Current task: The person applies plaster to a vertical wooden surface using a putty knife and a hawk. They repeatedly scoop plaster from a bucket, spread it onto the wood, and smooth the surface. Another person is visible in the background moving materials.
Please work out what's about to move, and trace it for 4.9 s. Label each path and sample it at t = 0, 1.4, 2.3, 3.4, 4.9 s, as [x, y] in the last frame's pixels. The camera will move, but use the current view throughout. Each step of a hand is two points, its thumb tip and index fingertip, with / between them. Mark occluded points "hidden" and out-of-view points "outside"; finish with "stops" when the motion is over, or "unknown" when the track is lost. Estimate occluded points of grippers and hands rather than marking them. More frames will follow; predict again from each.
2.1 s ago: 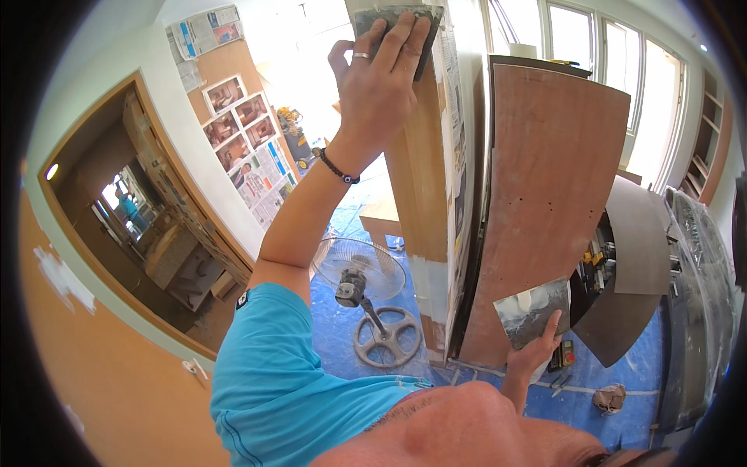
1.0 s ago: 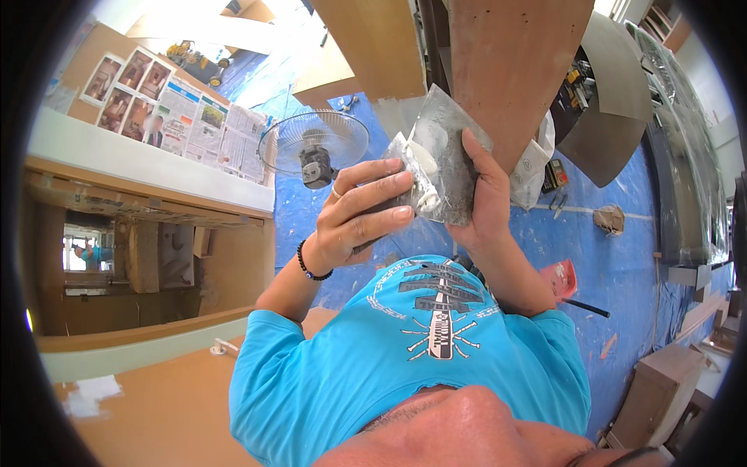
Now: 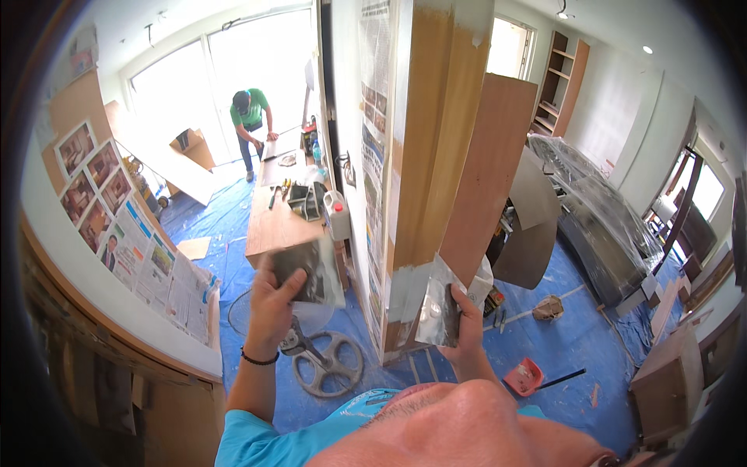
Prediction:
dark metal plaster scraper: [307, 274] hidden [448, 14] [451, 95] hidden
wide shiny metal plaster scraper: [439, 306] [499, 270] [494, 274] [487, 274] [468, 272]
left hand: [300, 271]/[293, 251] outside [421, 28]/outside [427, 106]/[464, 69] unknown
right hand: [455, 287]/[437, 280] [513, 257]/[500, 249] [510, 259]/[496, 251] [503, 259]/[489, 254] [481, 257]/[466, 254]

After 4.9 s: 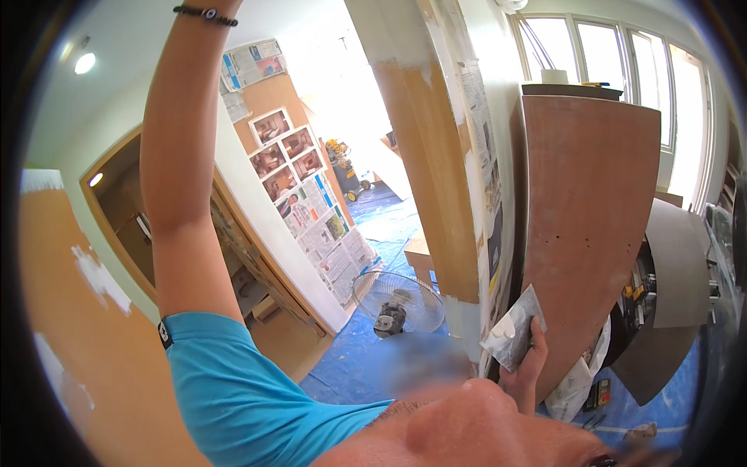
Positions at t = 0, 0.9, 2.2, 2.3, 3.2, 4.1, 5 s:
dark metal plaster scraper: hidden hidden [438, 271] [395, 165] hidden hidden [422, 286]
wide shiny metal plaster scraper: [515, 328] [515, 329] [532, 350] [533, 347] [536, 341] [521, 332] [530, 308]
left hand: outside outside [418, 284]/[439, 273] [383, 182]/[393, 151] [358, 2]/outside outside [405, 278]/[415, 264]
right hand: [537, 320]/[524, 310] [539, 321]/[525, 308] [554, 347]/[549, 327] [556, 344]/[552, 326] [562, 338]/[556, 322] [550, 328]/[542, 312] [561, 308]/[559, 288]

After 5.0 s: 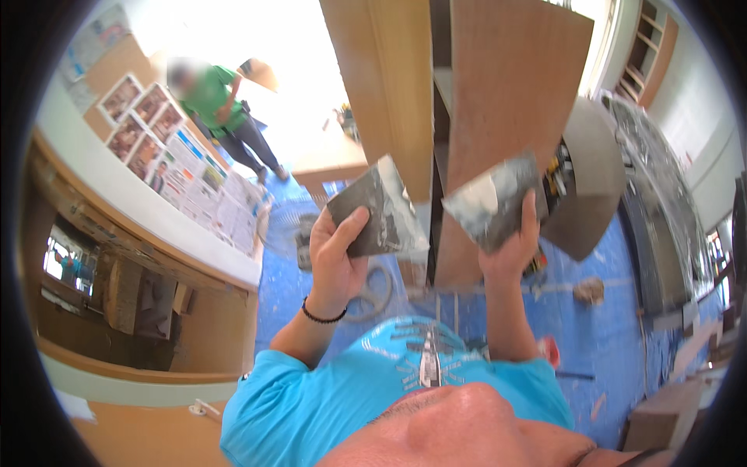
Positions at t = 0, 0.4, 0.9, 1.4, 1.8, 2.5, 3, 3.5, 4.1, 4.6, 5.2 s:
dark metal plaster scraper: [379, 212] [400, 234] [325, 149] hidden hidden hidden hidden hidden hidden hidden outside
wide shiny metal plaster scraper: [496, 202] [485, 202] [436, 233] [452, 221] [464, 232] [463, 237] [473, 232] [480, 230] [482, 225] [478, 220] [472, 221]
left hand: [356, 210]/[359, 189] [387, 224]/[392, 214] [300, 165]/[294, 135] unknown
right hand: [532, 197]/[520, 176] [520, 195]/[517, 166] [454, 213]/[443, 186] [480, 212]/[474, 187] [496, 228]/[492, 206] [496, 235]/[484, 225] [507, 228]/[492, 220] [512, 225]/[497, 222] [513, 217]/[497, 216] [508, 212]/[493, 207] [508, 215]/[495, 202]

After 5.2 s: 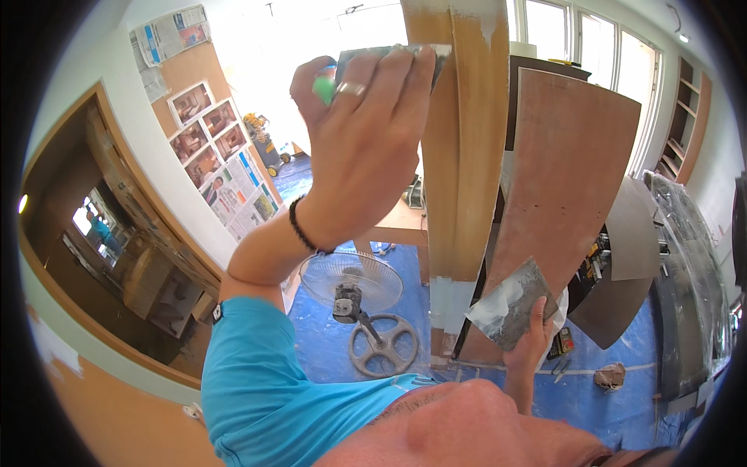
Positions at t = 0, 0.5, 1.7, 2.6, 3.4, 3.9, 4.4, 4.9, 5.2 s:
dark metal plaster scraper: [394, 64] [484, 326] hidden [392, 16] [442, 310] [355, 119] outside [290, 69] [374, 324]
wide shiny metal plaster scraper: [511, 304] [507, 291] [520, 304] [520, 298] [517, 315] [525, 350] [527, 389] [516, 373] [503, 358]
left hand: [397, 106]/[410, 64] [453, 345]/[491, 346] unknown
right hand: [545, 301]/[535, 288] [523, 298]/[500, 288] [547, 299]/[532, 286] [545, 290]/[531, 280] [536, 310]/[519, 299] [544, 348]/[536, 332] [546, 391]/[540, 375] [543, 382]/[544, 357] [526, 379]/[537, 344]

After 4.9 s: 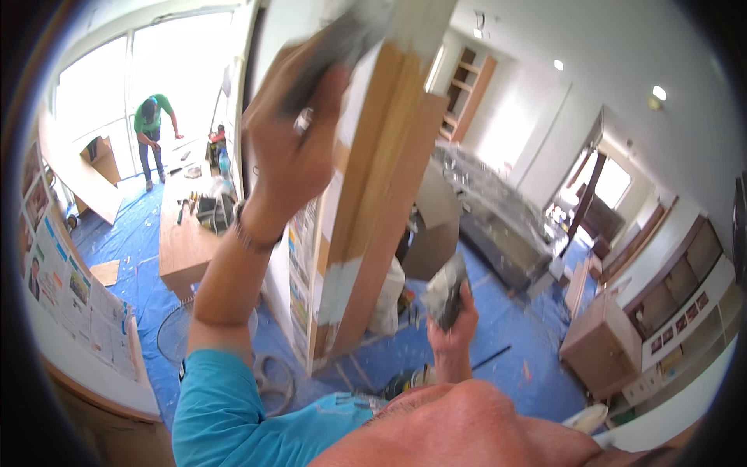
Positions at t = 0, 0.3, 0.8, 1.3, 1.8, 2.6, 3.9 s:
dark metal plaster scraper: [336, 53] [347, 313] [334, 320] [394, 317] [336, 303] [241, 45] hidden
wide shiny metal plaster scraper: [445, 292] [436, 284] [390, 308] [392, 286] [401, 290] [402, 294] [453, 347]
left hand: [338, 72]/[342, 27] [327, 306]/[341, 299] [323, 308]/[329, 308] [387, 344]/[410, 324] [324, 320]/[341, 293] [236, 65]/[245, 37] outside
right hand: [467, 283]/[455, 270] [465, 281]/[451, 262] [394, 302]/[376, 298] [406, 288]/[384, 287] [427, 280]/[414, 271] [424, 294]/[430, 283] [475, 353]/[480, 346]

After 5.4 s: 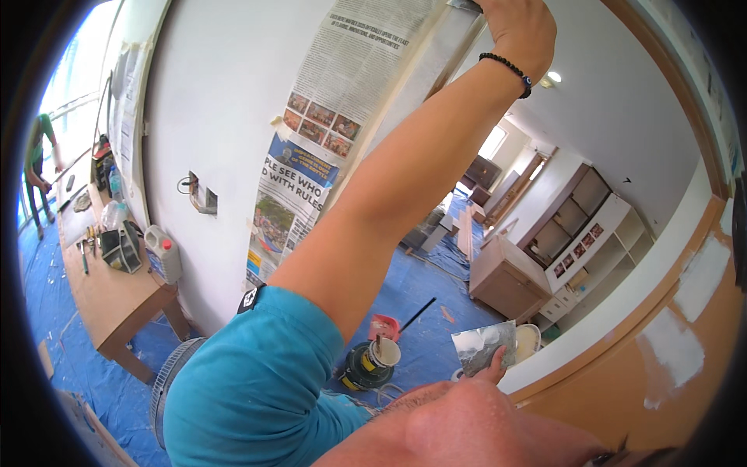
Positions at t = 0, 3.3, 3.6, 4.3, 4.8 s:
dark metal plaster scraper: [465, 6] hidden hidden hidden [440, 72]
wide shiny metal plaster scraper: [484, 348] [445, 347] [442, 345] [435, 336] [432, 334]
right hand: [505, 346]/[502, 347] [467, 346]/[459, 344] [465, 343]/[456, 340] [458, 335]/[449, 331] [455, 331]/[447, 329]

